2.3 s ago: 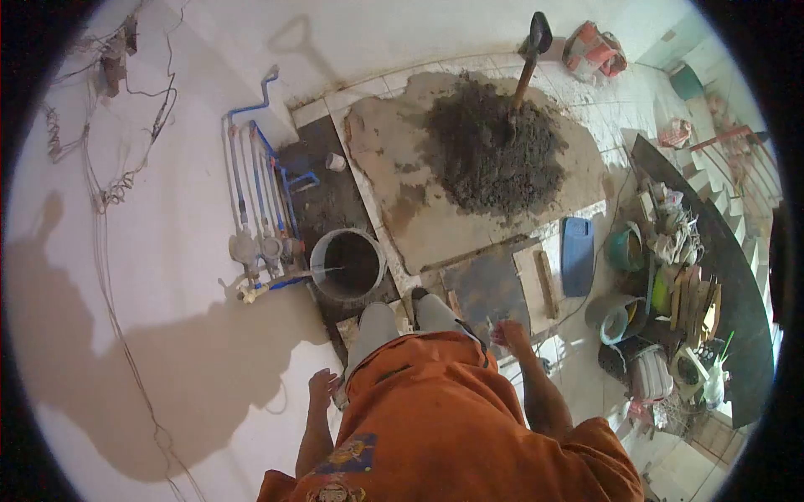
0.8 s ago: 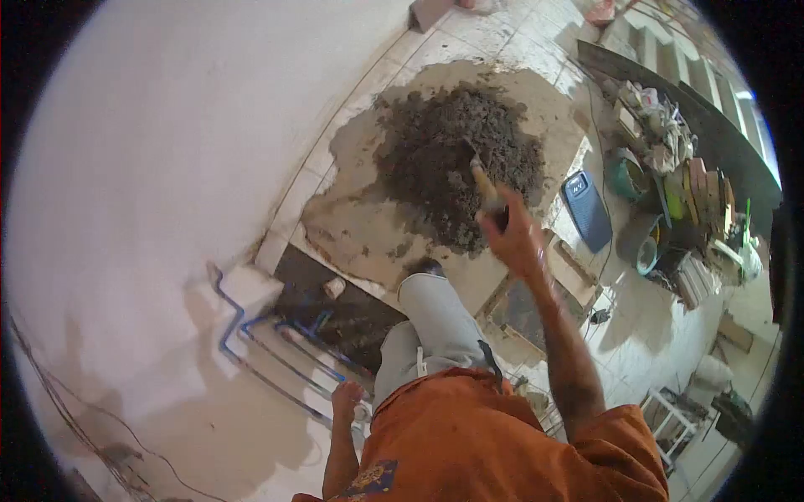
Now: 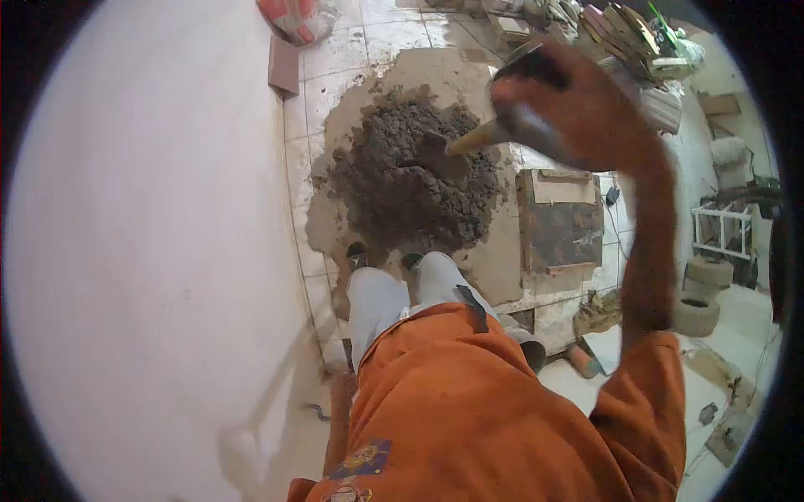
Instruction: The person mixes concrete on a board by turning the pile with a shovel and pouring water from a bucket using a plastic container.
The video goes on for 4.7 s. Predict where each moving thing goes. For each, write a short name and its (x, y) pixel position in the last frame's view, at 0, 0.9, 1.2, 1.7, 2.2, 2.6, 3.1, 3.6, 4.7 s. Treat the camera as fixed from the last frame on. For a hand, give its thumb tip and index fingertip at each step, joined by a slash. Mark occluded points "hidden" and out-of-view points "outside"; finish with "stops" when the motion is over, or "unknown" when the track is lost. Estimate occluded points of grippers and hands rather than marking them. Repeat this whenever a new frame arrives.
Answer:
shovel with wooden shaft and black D-grip: (475, 139) (451, 173) (403, 205) (420, 215) (427, 218) (426, 214) (426, 209) stops
left hand: (350, 375)/(349, 376) (258, 297)/(262, 298) (262, 284)/(267, 284) (261, 280)/(265, 280) (266, 288)/(270, 286) (269, 275)/(272, 274) stops
right hand: (510, 100)/(511, 87) (413, 143)/(469, 130) (403, 225)/(432, 213) (398, 241)/(439, 230) (398, 245)/(435, 232) (403, 237)/(439, 223) (403, 228)/(437, 214) (401, 230)/(436, 219) (404, 224)/(435, 213)

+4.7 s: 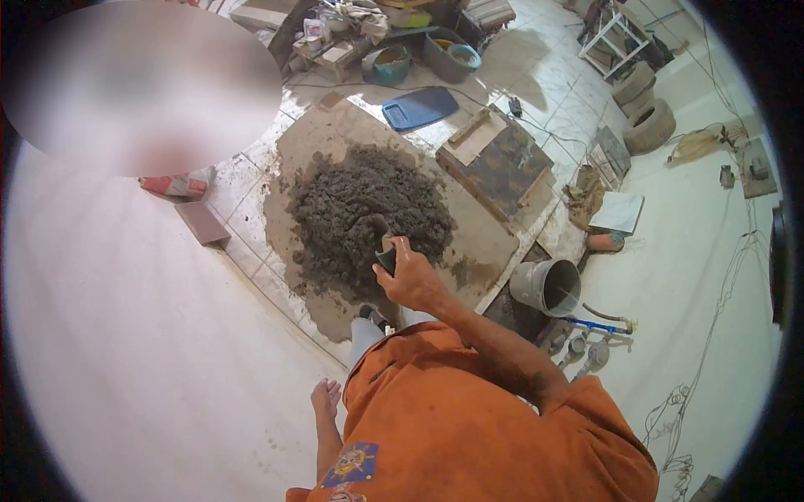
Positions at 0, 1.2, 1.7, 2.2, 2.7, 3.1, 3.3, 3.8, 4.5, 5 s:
shovel with wooden shaft and black D-grip: (386, 243) (356, 207) (345, 204) (363, 235) (362, 248) (352, 234) (343, 241) (367, 189) (337, 221) (269, 214)
left hand: (324, 381)/(326, 378) (343, 412)/(344, 410) (330, 401)/(331, 397) (347, 403)/(346, 399) (327, 384)/(330, 381) (334, 397)/(337, 395) (327, 392)/(330, 389) (327, 400)/(329, 395) (319, 402)/(322, 398) (329, 410)/(332, 407)
right hand: (381, 265)/(395, 241) (363, 113)/(398, 116) (353, 208)/(362, 188) (418, 302)/(401, 268) (398, 297)/(384, 268) (374, 244)/(380, 217) (351, 255)/(363, 236) (375, 136)/(397, 134) (336, 185)/(349, 172) (238, 135)/(275, 132)

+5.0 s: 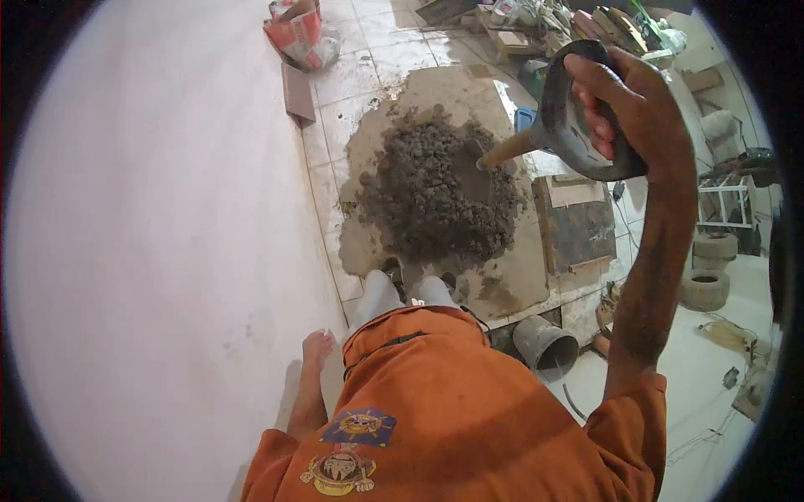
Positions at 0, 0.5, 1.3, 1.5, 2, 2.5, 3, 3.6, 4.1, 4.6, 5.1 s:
shovel with wooden shaft and black D-grip: (518, 146) (461, 137) (502, 162) (493, 201) (552, 219) (524, 210) (485, 182) (469, 187) (499, 168) (493, 182) (467, 200)
left hand: (322, 332)/(325, 330) (330, 335)/(333, 335) (329, 343)/(333, 343) (330, 321)/(334, 320) (327, 321)/(329, 321) (331, 317)/(332, 315) (338, 327)/(340, 324) (335, 331)/(339, 333) (337, 335)/(339, 333) (337, 340)/(340, 341) (329, 327)/(328, 322)
right hand: (564, 75)/(576, 99) (440, 88)/(460, 103) (548, 125)/(559, 135) (523, 202)/(540, 193) (645, 225)/(642, 223) (574, 201)/(582, 192) (516, 172)/(531, 163) (484, 188)/(491, 166) (540, 184)/(523, 134) (546, 228)/(520, 181) (504, 229)/(484, 198)

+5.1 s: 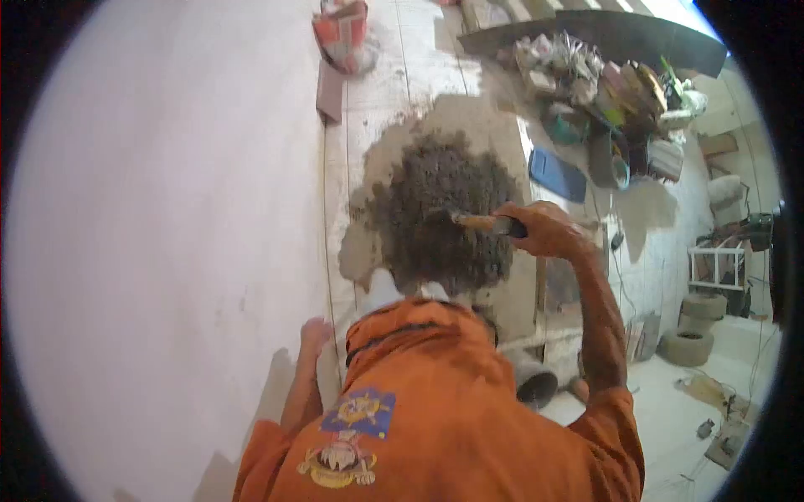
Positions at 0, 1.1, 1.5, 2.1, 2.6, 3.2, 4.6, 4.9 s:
shovel with wooden shaft and black D-grip: (477, 222) (489, 202) (470, 192) stops
clear plastic container: hidden hidden hidden hidden hidden hidden (614, 354) (664, 210)
left hand: (324, 319)/(324, 315) (334, 342)/(334, 340) (366, 332)/(364, 330) (462, 287)/(455, 285) (448, 318)/(433, 312) (472, 323)/(459, 321) (499, 195)/(494, 193) (558, 140)/(562, 145)
right hand: (520, 243)/(507, 212) (566, 208)/(586, 190) (480, 384)/(482, 387) (484, 434)/(481, 432) (529, 392)/(526, 393) (503, 372)/(500, 375) (606, 361)/(604, 355) (661, 240)/(658, 220)

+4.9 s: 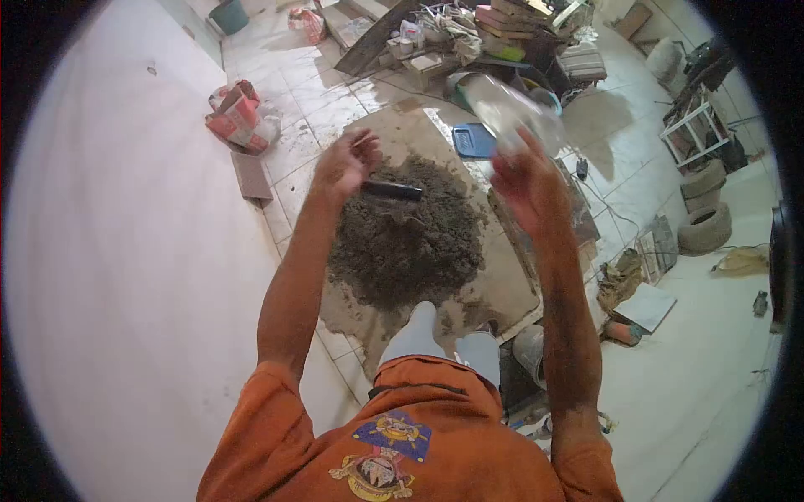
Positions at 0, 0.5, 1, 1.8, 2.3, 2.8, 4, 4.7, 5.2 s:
clear plastic container: (509, 113) (374, 77) (323, 96) (364, 96) (339, 106) (377, 92) (445, 93) (428, 88) (361, 112)
left hand: (357, 133)/(367, 133) (389, 113)/(397, 117) (372, 106)/(382, 111) (360, 104)/(374, 114) (360, 105)/(376, 118) (356, 90)/(375, 110) (457, 138)/(445, 113) (441, 132)/(416, 113) (378, 133)/(360, 124)
right hand: (524, 150)/(515, 129) (373, 89)/(374, 77) (329, 106)/(328, 99) (369, 103)/(372, 91) (350, 116)/(350, 108) (378, 105)/(378, 104) (416, 191)/(420, 189) (407, 192)/(415, 189) (371, 152)/(374, 142)

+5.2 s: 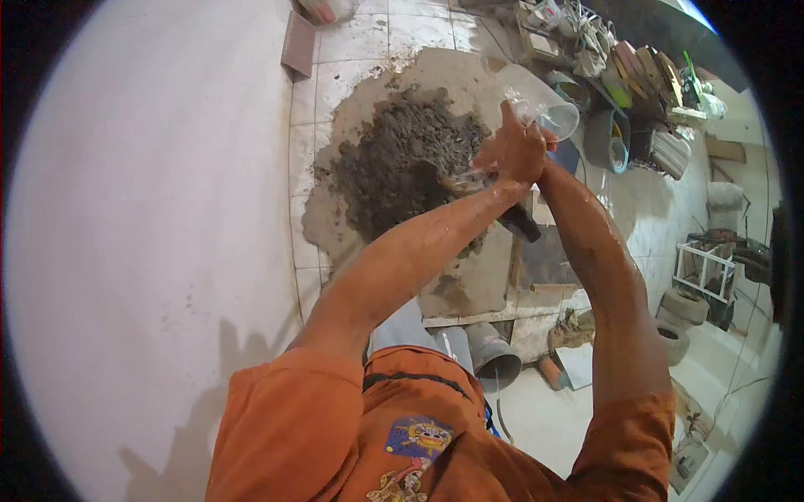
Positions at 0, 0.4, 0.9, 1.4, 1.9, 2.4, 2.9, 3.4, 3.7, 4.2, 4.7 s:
shovel with wooden shaft and black D-grip: (467, 188) (467, 188) (467, 188) (467, 188) (467, 188) (467, 188) (467, 188) (467, 188) (461, 195) (449, 236) (452, 239)
clear plastic container: (538, 104) (591, 128) (596, 131) (539, 114) (553, 153) (568, 107) (539, 95) (620, 192) (567, 352) (497, 411) hidden
left hand: (540, 141)/(524, 111) (585, 168)/(561, 127) (582, 174)/(584, 155) (532, 125)/(534, 135) (537, 161)/(523, 144) (508, 159)/(508, 151) (534, 150)/(536, 145) (537, 212)/(523, 195) (522, 266)/(512, 234) (488, 339)/(481, 323) (511, 332)/(509, 306)
right hand: (498, 133)/(507, 126) (485, 166)/(489, 171) (489, 171)/(495, 173) (544, 143)/(521, 140) (550, 182)/(542, 169) (560, 138)/(562, 117) (509, 126)/(522, 105) (612, 237)/(632, 206) (564, 365)/(566, 358) (492, 413)/(490, 412) (525, 384)/(527, 379)

